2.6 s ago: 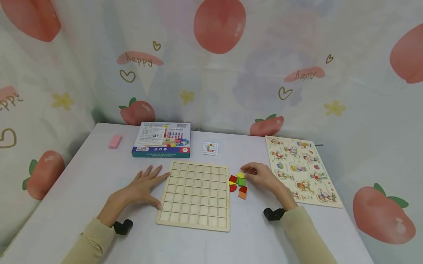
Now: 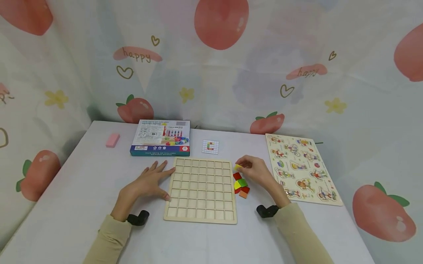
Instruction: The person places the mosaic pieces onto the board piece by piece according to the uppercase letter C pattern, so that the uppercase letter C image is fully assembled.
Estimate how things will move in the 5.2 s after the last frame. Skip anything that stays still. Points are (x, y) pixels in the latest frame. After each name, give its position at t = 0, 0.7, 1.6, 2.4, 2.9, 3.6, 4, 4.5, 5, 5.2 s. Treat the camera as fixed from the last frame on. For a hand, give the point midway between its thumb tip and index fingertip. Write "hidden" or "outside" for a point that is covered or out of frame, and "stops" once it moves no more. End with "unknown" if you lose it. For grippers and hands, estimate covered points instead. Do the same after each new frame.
yellow quarter-circle tile: (238, 166) (228, 166) (216, 167) (210, 170) stops
right hand: (244, 166) (233, 166) (222, 167) (216, 169) (217, 168) (219, 169) (228, 171) (241, 176) (248, 179) (248, 177)

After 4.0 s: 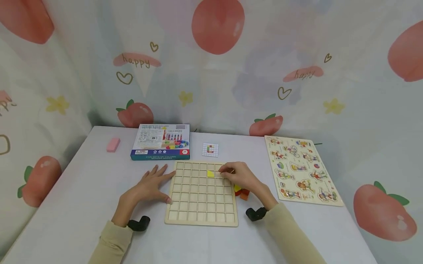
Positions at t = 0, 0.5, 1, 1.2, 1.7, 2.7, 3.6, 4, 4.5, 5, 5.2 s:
red square tile: (237, 178) (237, 178) (237, 178) (237, 178) (236, 179) (238, 178) (239, 171) (236, 170) (231, 172) (222, 173) (220, 173)
right hand: (228, 173) (241, 178) (248, 180) (248, 178) (245, 178) (246, 176) (247, 168) (244, 169) (238, 171) (230, 172) (227, 173)

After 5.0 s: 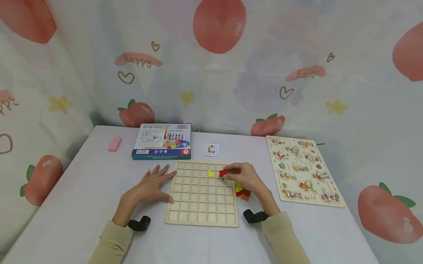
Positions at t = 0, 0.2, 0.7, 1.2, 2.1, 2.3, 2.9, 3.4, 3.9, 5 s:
red square tile: (223, 173) (220, 173) (212, 173) (206, 171) stops
right hand: (231, 173) (228, 173) (220, 173) (213, 171) (211, 173) (211, 173) (212, 171) (220, 168) (231, 172) (245, 185)

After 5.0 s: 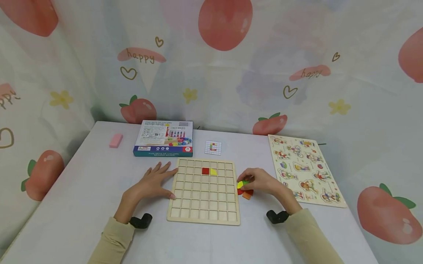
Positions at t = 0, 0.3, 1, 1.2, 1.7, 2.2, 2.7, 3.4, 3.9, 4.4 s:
yellow quarter-circle tile: (240, 185) (240, 183) (239, 178) (237, 176) (229, 172) (221, 169) (214, 168) (204, 169) (198, 170) (198, 171)
right hand: (247, 184) (247, 184) (247, 176) (245, 174) (236, 170) (229, 167) (222, 166) (211, 166) (205, 167) (204, 168)

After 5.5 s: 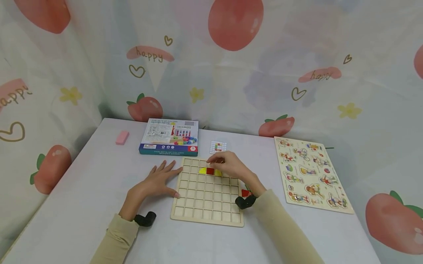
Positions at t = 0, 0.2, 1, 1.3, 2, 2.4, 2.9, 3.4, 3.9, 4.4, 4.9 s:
green square tile: (251, 186) (251, 186) (251, 186) (251, 186) (251, 186) (250, 186) (251, 184) (247, 182) (237, 179) (227, 177) (220, 176)
right hand: (217, 164) (223, 166) (242, 173) (249, 176) (258, 182) (258, 184) (259, 182) (254, 180) (244, 178) (235, 177) (228, 176)

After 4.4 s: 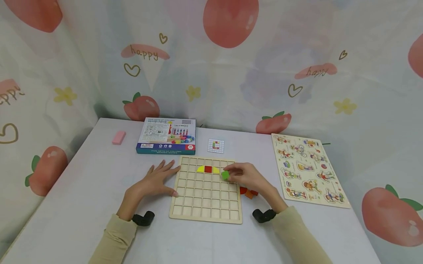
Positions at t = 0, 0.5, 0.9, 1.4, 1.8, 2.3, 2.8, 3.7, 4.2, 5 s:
green square tile: (225, 175) (218, 174) (212, 174) (205, 174) (200, 174) stops
right hand: (233, 174) (225, 174) (220, 174) (213, 175) (208, 174) (207, 175) (207, 176) (215, 172) (224, 174) (243, 176)

